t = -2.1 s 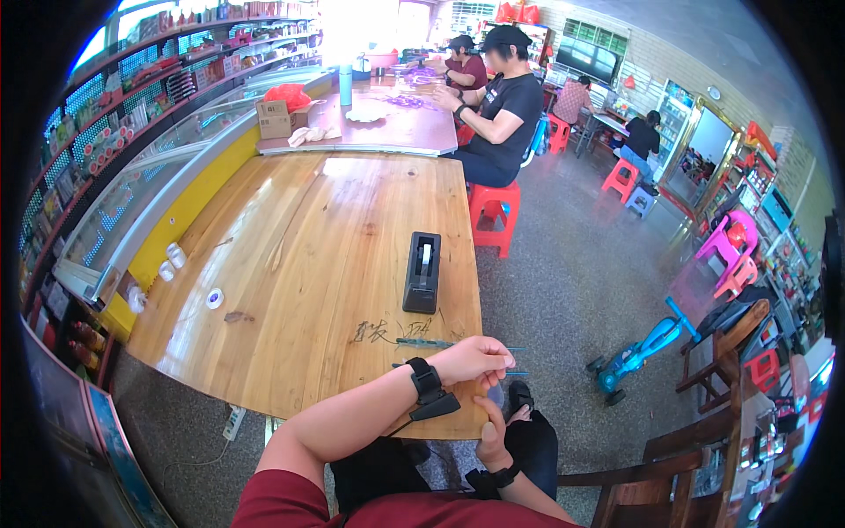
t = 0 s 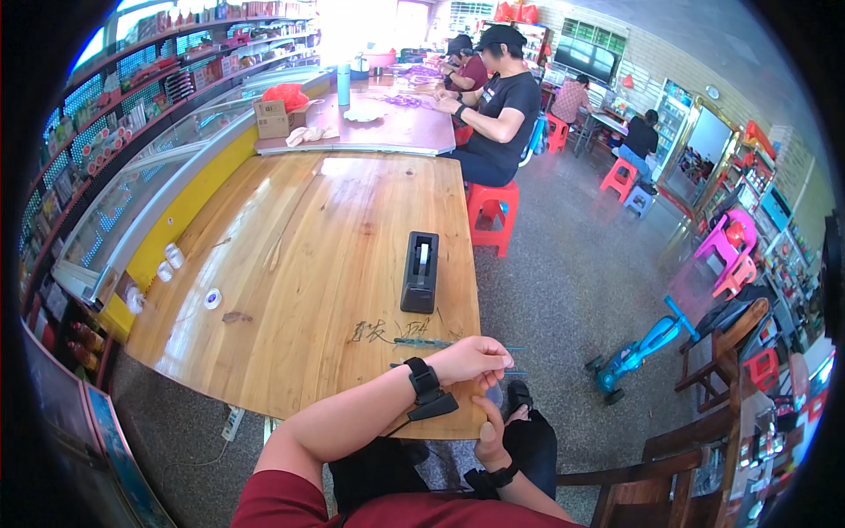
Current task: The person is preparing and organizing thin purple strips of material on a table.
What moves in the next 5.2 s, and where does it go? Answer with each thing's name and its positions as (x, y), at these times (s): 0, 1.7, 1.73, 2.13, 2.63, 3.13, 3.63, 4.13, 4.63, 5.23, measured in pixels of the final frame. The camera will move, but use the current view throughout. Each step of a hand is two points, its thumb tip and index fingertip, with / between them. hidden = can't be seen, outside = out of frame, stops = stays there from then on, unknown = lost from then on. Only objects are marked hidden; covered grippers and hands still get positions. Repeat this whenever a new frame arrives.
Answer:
right hand: (488, 426)/(473, 399) (486, 422)/(476, 396) (486, 421)/(476, 396) (483, 417)/(474, 393) (486, 413)/(479, 388) (497, 413)/(485, 388) (496, 413)/(487, 388) (484, 414)/(477, 391) stops

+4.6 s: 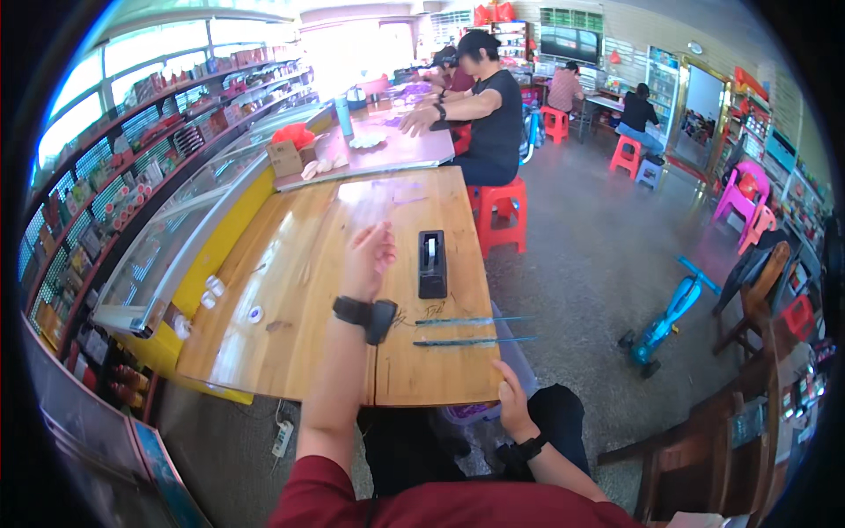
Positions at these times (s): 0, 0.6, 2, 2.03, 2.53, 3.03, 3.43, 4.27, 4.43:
thin purple ribbon strip: hidden (400, 223) (437, 416) (442, 422) (452, 459) (443, 434) (459, 421) (468, 460) (475, 459)
left hand: (381, 228)/(390, 227) (385, 267)/(374, 263) (401, 476)/(409, 469) (400, 479)/(406, 472) (331, 463)/(324, 472) (239, 397)/(250, 414) (255, 391)/(260, 386) (445, 433)/(452, 417) (464, 435)/(470, 423)
right hand: (502, 385)/(495, 364) (505, 391)/(497, 370) (458, 467)/(456, 463) (466, 468)/(464, 465) (548, 442)/(545, 441) (575, 421)/(574, 428) (605, 404)/(596, 418) (524, 430)/(521, 419) (503, 432)/(501, 422)

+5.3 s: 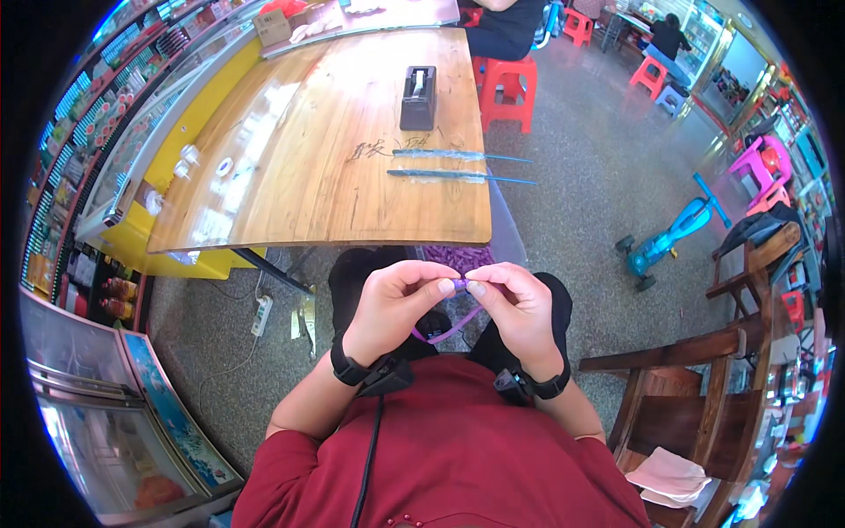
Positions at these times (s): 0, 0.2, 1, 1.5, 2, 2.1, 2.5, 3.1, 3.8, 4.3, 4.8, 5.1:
thin purple ribbon strip: (452, 327) (452, 322) (458, 322) (469, 320) (476, 306) (476, 313) (475, 308) (515, 231) (528, 182) (510, 195) (498, 192) (496, 222)
left hand: (449, 285)/(454, 278) (448, 286)/(453, 278) (460, 281)/(467, 274) (466, 275)/(471, 268) (471, 271)/(475, 265) (474, 272)/(478, 264) (473, 260)/(482, 251) (504, 221)/(515, 213) (513, 155)/(513, 155) (499, 149)/(503, 143) (493, 165)/(506, 161) (492, 166)/(504, 162)
right hand: (474, 287)/(473, 278) (473, 287)/(471, 277) (482, 286)/(482, 276) (483, 281)/(484, 273) (485, 279)/(490, 272) (488, 277)/(493, 270) (490, 269)/(491, 258) (524, 231)/(521, 221) (535, 167)/(531, 156) (510, 169)/(514, 142) (482, 213)/(476, 209) (482, 258)/(469, 267)

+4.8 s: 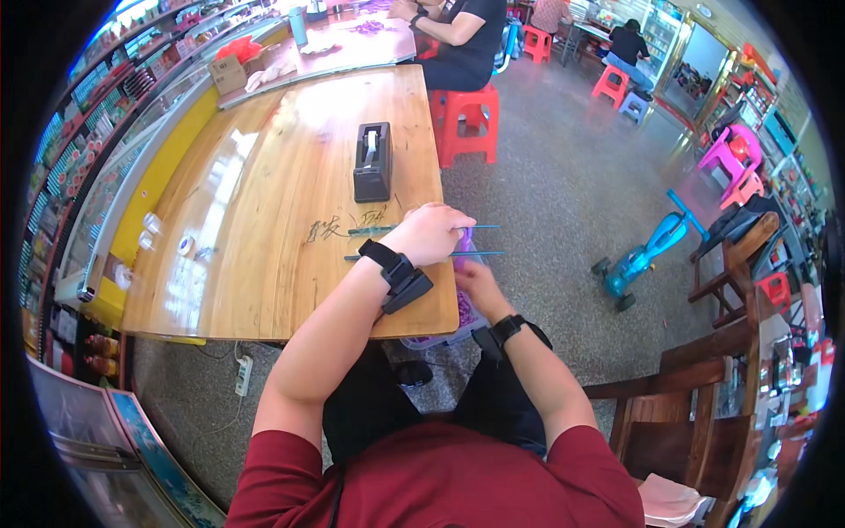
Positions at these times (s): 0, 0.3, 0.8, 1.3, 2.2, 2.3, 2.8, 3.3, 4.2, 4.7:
thin purple ribbon strip: (463, 253) (464, 285) (458, 293) (461, 307) (458, 306) (454, 303) (462, 303) (466, 310) (472, 320) (480, 320)
left hand: (455, 230)/(469, 222) (454, 232)/(467, 224) (447, 234)/(453, 219) (451, 378)/(456, 368) (464, 367)/(464, 370) (459, 361)/(459, 363) (460, 373)/(456, 370) (467, 375)/(464, 375) (472, 418)/(473, 410) (488, 404)/(494, 398)
right hand: (449, 274)/(442, 270) (453, 320)/(441, 329) (446, 353)/(434, 363) (447, 376)/(434, 386) (470, 372)/(453, 381) (476, 365)/(459, 374) (459, 309)/(455, 305) (466, 255)/(463, 250) (471, 255)/(476, 239) (476, 345)/(471, 334)

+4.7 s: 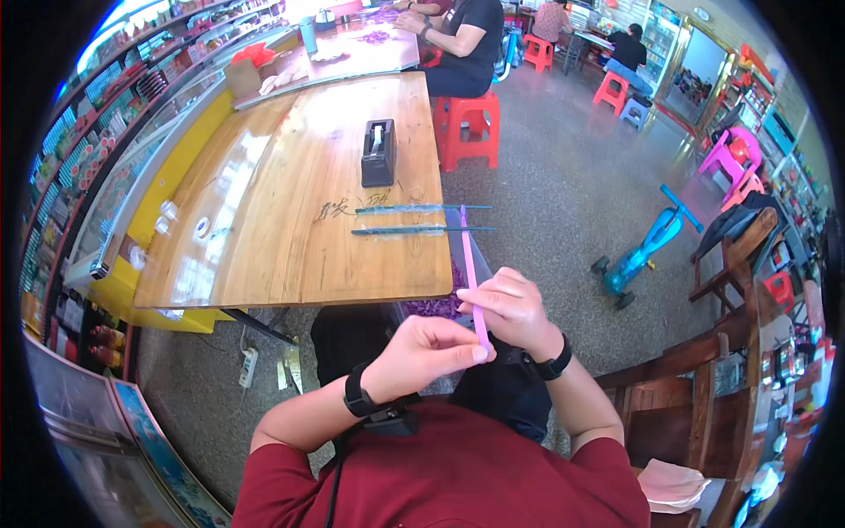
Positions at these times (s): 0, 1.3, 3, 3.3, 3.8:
thin purple ribbon strip: (471, 280) (463, 213) (464, 258) stops
left hand: (479, 355)/(486, 352) (458, 210)/(452, 211) (459, 208)/(457, 207) unknown
right hand: (470, 309)/(464, 294) (458, 190)/(460, 190) (460, 317)/(451, 307) (468, 314)/(455, 309) (468, 312)/(454, 308)

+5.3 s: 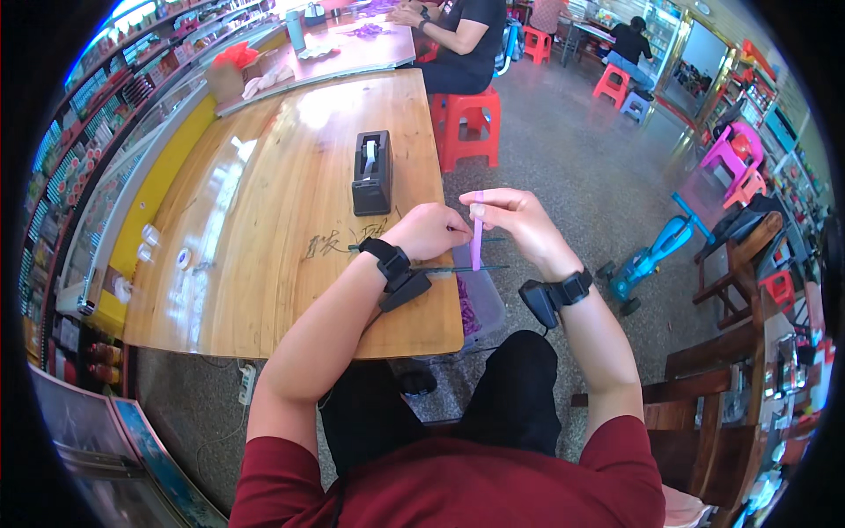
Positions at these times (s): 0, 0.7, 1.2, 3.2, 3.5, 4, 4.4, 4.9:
thin purple ribbon strip: (477, 238) (472, 239) (478, 283) (476, 243) (475, 246) (473, 248) (475, 255) (473, 256)
right hand: (476, 209)/(464, 200) (467, 231)/(455, 218) (480, 347)/(472, 337) (476, 214)/(468, 202) (469, 215)/(462, 210) (465, 217)/(459, 215) (493, 240)/(485, 234) (470, 261)/(463, 256)

